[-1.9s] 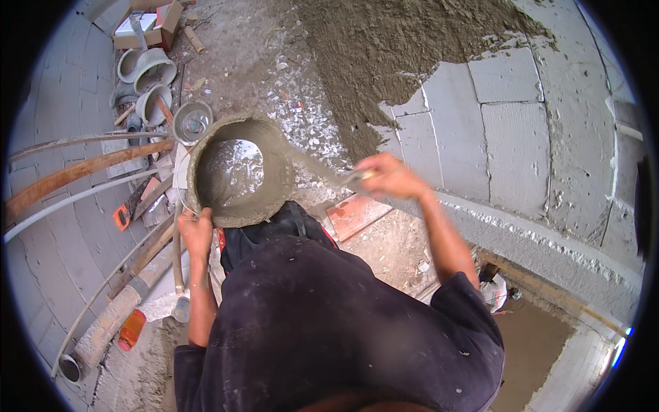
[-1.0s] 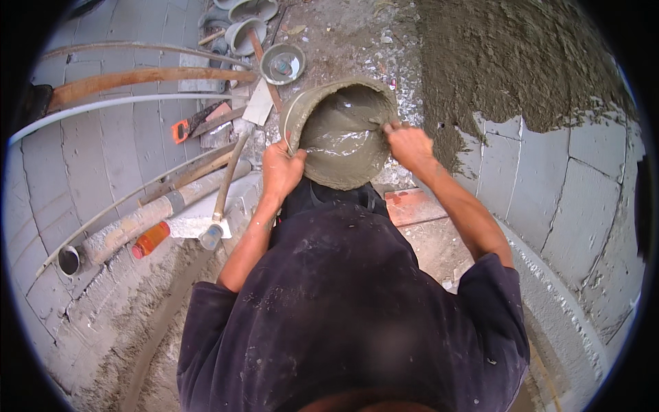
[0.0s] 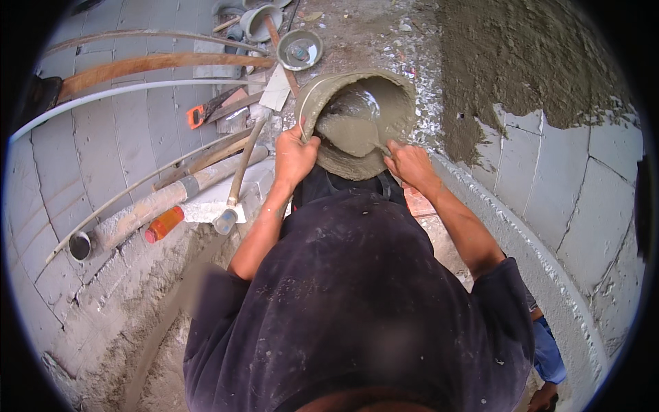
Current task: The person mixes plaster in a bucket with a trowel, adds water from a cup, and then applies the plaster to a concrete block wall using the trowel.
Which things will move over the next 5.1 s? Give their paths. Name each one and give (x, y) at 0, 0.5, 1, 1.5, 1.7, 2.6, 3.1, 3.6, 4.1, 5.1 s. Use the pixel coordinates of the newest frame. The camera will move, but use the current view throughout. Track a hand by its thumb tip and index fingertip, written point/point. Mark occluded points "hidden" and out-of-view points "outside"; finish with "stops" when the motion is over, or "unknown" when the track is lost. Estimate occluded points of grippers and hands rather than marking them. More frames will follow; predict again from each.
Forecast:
plaster-coated bucket with wire handle: (356, 124) (347, 116) (340, 131) (333, 141) (333, 149) (345, 146) (360, 128) (399, 124) (436, 101) (427, 48)
trowel with yellow wooden handle: (358, 138) (429, 144) (411, 143) (368, 128) (326, 156) (526, 182) (426, 210) (396, 194) (451, 158) (270, 18)
left hand: (316, 139)/(314, 120) (299, 137)/(303, 131) (293, 136)/(294, 131) (291, 130)/(298, 119) (293, 131)/(300, 119) (293, 148)/(295, 144) (313, 114)/(320, 106) (372, 79)/(377, 76) (424, 49)/(431, 49) (457, 28)/(458, 35)
right hand: (389, 160)/(391, 148) (458, 165)/(454, 160) (437, 174)/(439, 166) (388, 159)/(388, 150) (349, 180)/(352, 168) (529, 205)/(524, 208) (414, 223)/(416, 225) (370, 210)/(375, 210) (419, 166)/(423, 168) (281, 4)/(279, 2)

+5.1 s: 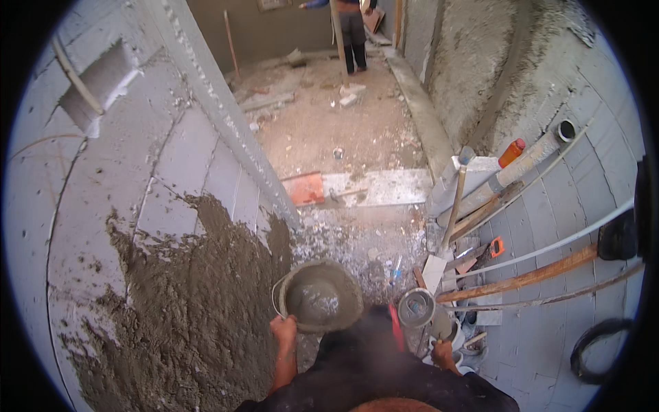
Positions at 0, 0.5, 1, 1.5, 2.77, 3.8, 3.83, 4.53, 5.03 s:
plaster-coated bucket with wire handle: (320, 297) (333, 323) (348, 334) (361, 315) stops
trowel with yellow wooden handle: (441, 328) (437, 356) (435, 383) (429, 334) (358, 297) (363, 316) (362, 313) (377, 307) (362, 324)
left hand: (292, 318)/(290, 313) (303, 338)/(303, 337) (321, 345)/(321, 344) (342, 326)/(340, 325) (347, 300)/(346, 298) stops
right hand: (432, 341)/(433, 344) (428, 373)/(430, 373) (428, 397)/(428, 401) (431, 345)/(434, 336) (369, 305)/(369, 303) (371, 315)/(374, 312) (370, 316)/(372, 312) (383, 308)/(385, 306) (366, 324)/(369, 328)

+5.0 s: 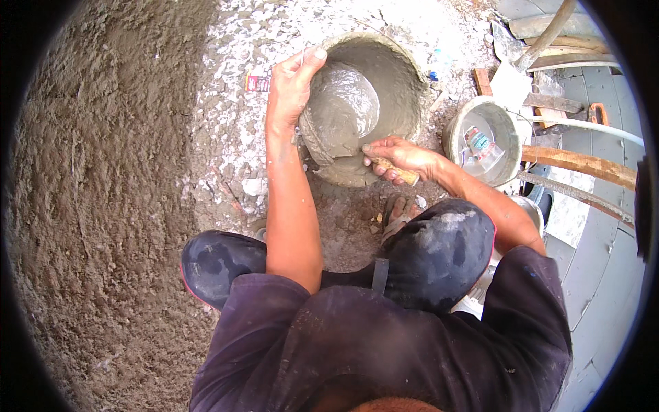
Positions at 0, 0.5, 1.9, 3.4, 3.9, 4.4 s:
plaster-coated bucket with wire handle: (361, 108) (353, 99) (337, 95) (350, 93) (354, 93) (373, 100)
trowel with yellow wooden handle: (355, 150) (371, 83) (377, 106) (326, 72) (355, 94) (392, 123)
left hand: (322, 53)/(325, 52) (307, 48)/(309, 44) (272, 51)/(274, 53) (299, 55)/(298, 48) (309, 58)/(308, 51) (343, 56)/(341, 50)
right hand: (366, 153)/(372, 166) (391, 106)/(397, 100) (470, 118)/(462, 114) (362, 84)/(363, 85) (397, 108)/(396, 104) (402, 128)/(403, 123)

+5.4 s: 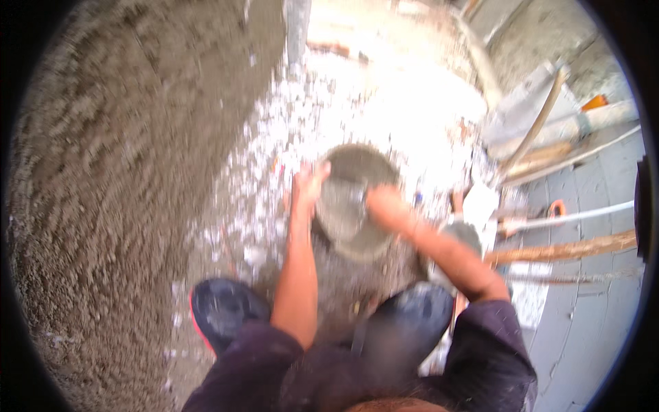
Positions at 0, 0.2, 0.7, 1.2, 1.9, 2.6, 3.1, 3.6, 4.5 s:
plaster-coated bucket with wire handle: (357, 202) (348, 194) (364, 207) (355, 196) (359, 201) (347, 197) (342, 205) (384, 232) hidden
trowel with yellow wooden handle: (355, 188) (345, 210) (362, 234) (360, 186) (378, 172) (361, 211) (397, 195) (449, 246) hidden
left hand: (322, 167)/(316, 162) (314, 162)/(314, 155) (346, 171)/(345, 162) (327, 164)/(328, 156) (337, 167)/(335, 158) (312, 169)/(309, 159) (304, 209)/(300, 212) (319, 259)/(309, 262) unknown
right hand: (379, 209)/(380, 209) (377, 217)/(378, 216) (368, 239)/(374, 239) (378, 212)/(379, 211) (393, 195)/(394, 195) (379, 225)/(381, 227) (408, 237)/(411, 231) (487, 306)/(483, 288) unknown

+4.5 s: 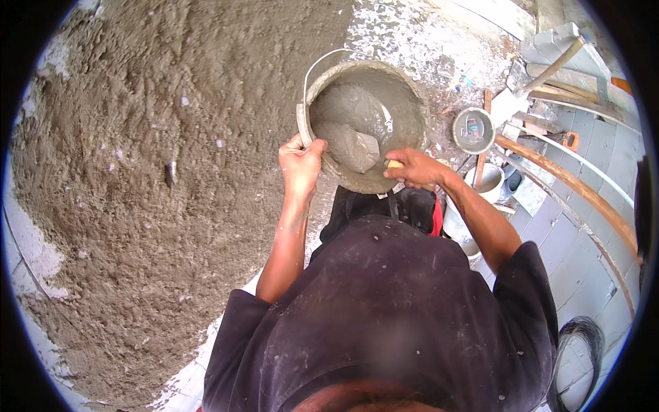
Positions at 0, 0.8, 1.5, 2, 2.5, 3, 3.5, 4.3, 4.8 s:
plaster-coated bucket with wire handle: (364, 126) (338, 80) (328, 99) (371, 48) (406, 9) (384, 12) (346, 56) (345, 64) outside
trowel with yellow wooden handle: (360, 151) (374, 57) outside (397, 37) (420, 37) (393, 33) (492, 22) outside outside
left hand: (322, 140)/(324, 141) (298, 105)/(297, 103) (306, 122)/(302, 123) (339, 66)/(339, 66) (366, 9)/(368, 11) (345, 22)/(346, 20) (316, 78)/(312, 77) (319, 91)/(318, 91) (349, 2)/(347, 3)
right hand: (388, 175)/(391, 172) (376, 94)/(382, 99) (315, 24)/(320, 22) (413, 49)/(413, 47) (450, 48)/(453, 53) (416, 61)/(422, 66) (476, 39)/(476, 43) (383, 18)/(385, 17) (439, 16)/(439, 19)

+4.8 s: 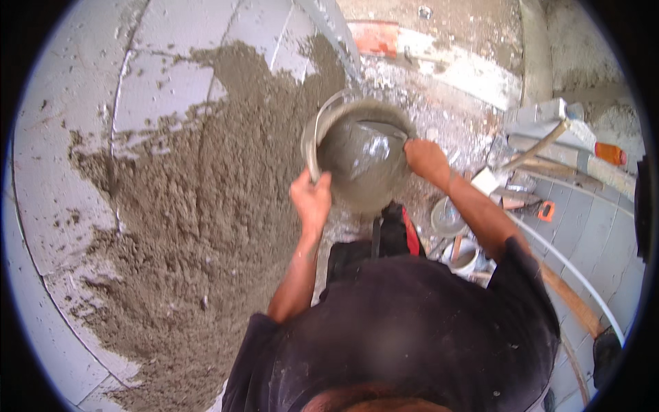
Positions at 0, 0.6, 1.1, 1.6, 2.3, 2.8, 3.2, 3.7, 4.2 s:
plaster-coated bucket with wire handle: (361, 154) (362, 160) (323, 201) (314, 230) (353, 167) (356, 159) (326, 162) (306, 218) (306, 224)
trowel with yellow wooden handle: (387, 131) (370, 177) (472, 127) (271, 90) (382, 134) (345, 187) (351, 167) (485, 114) (293, 125)
left hand: (326, 176)/(325, 172) (322, 181)/(322, 177) (299, 231)/(297, 230) (297, 258)/(293, 257) (317, 163)/(313, 147) (314, 146)/(310, 117) (289, 183)/(285, 169) (275, 239)/(267, 224) (277, 248)/(268, 233)
right hand: (411, 154)/(412, 155) (391, 212)/(395, 212) (448, 150)/(448, 155) (265, 133)/(270, 127) (399, 146)/(401, 145) (363, 213)/(373, 211) (372, 212)/(376, 212) (445, 119)/(447, 124) (296, 186)/(307, 179)

